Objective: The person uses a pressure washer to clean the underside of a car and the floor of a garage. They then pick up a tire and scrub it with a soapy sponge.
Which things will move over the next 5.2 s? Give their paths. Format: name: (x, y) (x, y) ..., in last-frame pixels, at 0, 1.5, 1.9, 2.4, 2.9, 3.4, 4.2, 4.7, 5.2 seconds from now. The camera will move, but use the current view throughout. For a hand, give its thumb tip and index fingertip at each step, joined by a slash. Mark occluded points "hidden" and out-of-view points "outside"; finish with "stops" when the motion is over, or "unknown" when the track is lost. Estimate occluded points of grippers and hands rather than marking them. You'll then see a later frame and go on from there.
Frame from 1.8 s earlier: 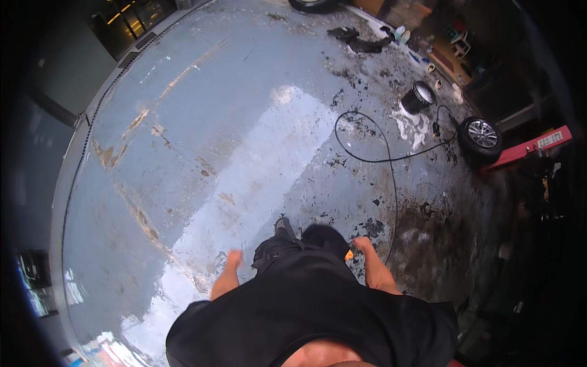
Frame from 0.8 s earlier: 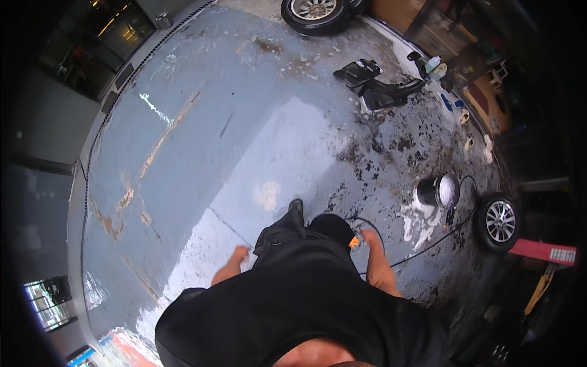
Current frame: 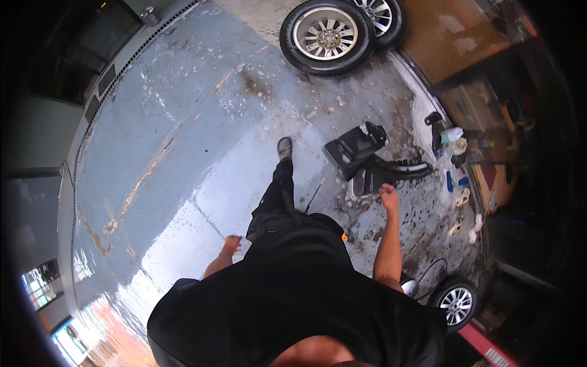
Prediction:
black tire with silver alloy rim: (326, 37) (330, 35) (329, 26) (285, 18) (266, 17) (264, 20) (251, 47) (264, 70) (299, 99)
left hand: (240, 235)/(241, 237) (373, 40)/(353, 33) (354, 26)/(338, 17) outside outside outside (216, 34)/(221, 43) (250, 53)/(230, 47) (282, 128)/(272, 110)
right hand: (378, 190)/(380, 188) (375, 46)/(369, 49) (368, 36)/(365, 42) (324, 2)/(330, 9) outside outside (285, 43)/(294, 35) (311, 97)/(313, 98) (302, 104)/(327, 94)

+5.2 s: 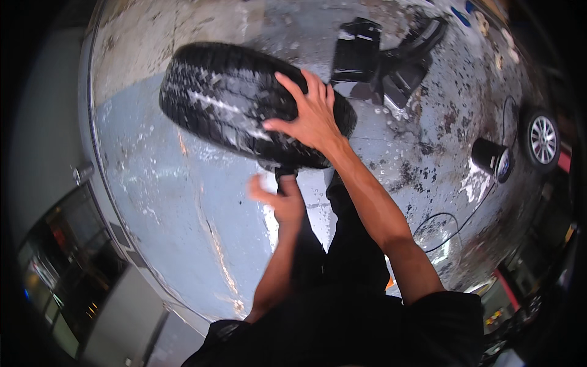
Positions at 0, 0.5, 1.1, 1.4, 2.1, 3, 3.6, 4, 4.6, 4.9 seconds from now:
black tire with silver alloy rim: (255, 106) (347, 164) (424, 205) (454, 215) (470, 227) (469, 216) (461, 218) (454, 221) (467, 209) (477, 209)
black bucket of soapy water: (493, 159) (493, 159) (493, 159) (493, 159) (493, 159) (493, 159) (491, 155) (498, 117) (517, 112) (517, 112)
left hand: (281, 172)/(247, 172) (336, 151)/(336, 110) (454, 203)/(459, 183) (481, 199)/(480, 183) (481, 245)/(492, 219) (489, 167)/(486, 153) (491, 135)/(489, 130) (506, 102)/(504, 96) (523, 177)/(520, 172) (520, 223)/(527, 208)
right hand: (267, 130)/(280, 78) (403, 214)/(415, 208) (445, 245)/(433, 240) (442, 247)/(440, 240) (477, 255)/(473, 257) (495, 253)/(487, 252) (502, 250)/(492, 252) (499, 253)/(492, 256) (507, 250)/(498, 252) (475, 252)/(466, 249)

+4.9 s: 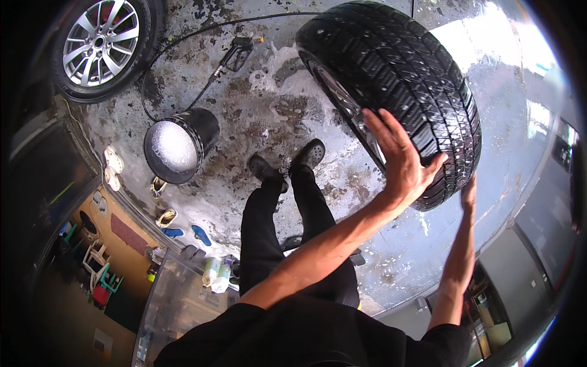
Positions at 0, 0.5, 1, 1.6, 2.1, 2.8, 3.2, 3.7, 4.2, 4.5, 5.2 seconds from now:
black tire with silver alloy rim: (393, 99) (398, 109) (339, 151) (304, 196) (281, 182) (273, 172) (281, 168) stops
soapy gray sponge cloth: hidden hidden hidden hidden hidden hidden hidden hidden (174, 165) (195, 191) (278, 140)
left hand: (441, 154)/(379, 109) (450, 124)/(417, 48) (356, 186)/(391, 136) (243, 198)/(231, 183) (212, 177)/(223, 177) (209, 168)/(219, 169) (202, 182)/(208, 181) (182, 142)/(182, 133) (179, 164)/(182, 160) (202, 216)/(208, 206) (234, 146)/(227, 131)
right hand: (475, 167)/(468, 158) (421, 203)/(417, 190) (383, 236)/(365, 206) (289, 252)/(288, 237) (256, 218)/(256, 206) (246, 211)/(246, 201) (234, 218)/(233, 211) (196, 181)/(197, 174) (186, 173)/(191, 167) (218, 184)/(204, 171) (265, 151)/(273, 146)

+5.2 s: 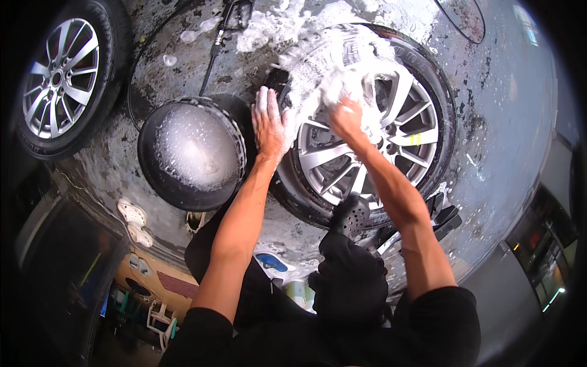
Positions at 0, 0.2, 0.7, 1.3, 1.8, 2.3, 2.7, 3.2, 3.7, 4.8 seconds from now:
soapy gray sponge cloth: (343, 90) (347, 103) (372, 109) (362, 70) (367, 99) (384, 108) (407, 77) (414, 111) (413, 114) (425, 155)
left hand: (288, 111)/(269, 90) (283, 112)/(265, 92) (281, 111)/(266, 91) (282, 109)/(268, 89) (276, 111)/(263, 93) (315, 94)/(304, 69) (340, 77)/(342, 50) stops
right hand: (331, 112)/(338, 101) (333, 116)/(341, 104) (391, 109)/(390, 102) (359, 99)/(360, 81) (377, 112)/(378, 100) (376, 110)/(375, 93) (409, 95)/(408, 81) (417, 105)/(409, 95) (406, 128)/(408, 114) (430, 166)/(427, 153)

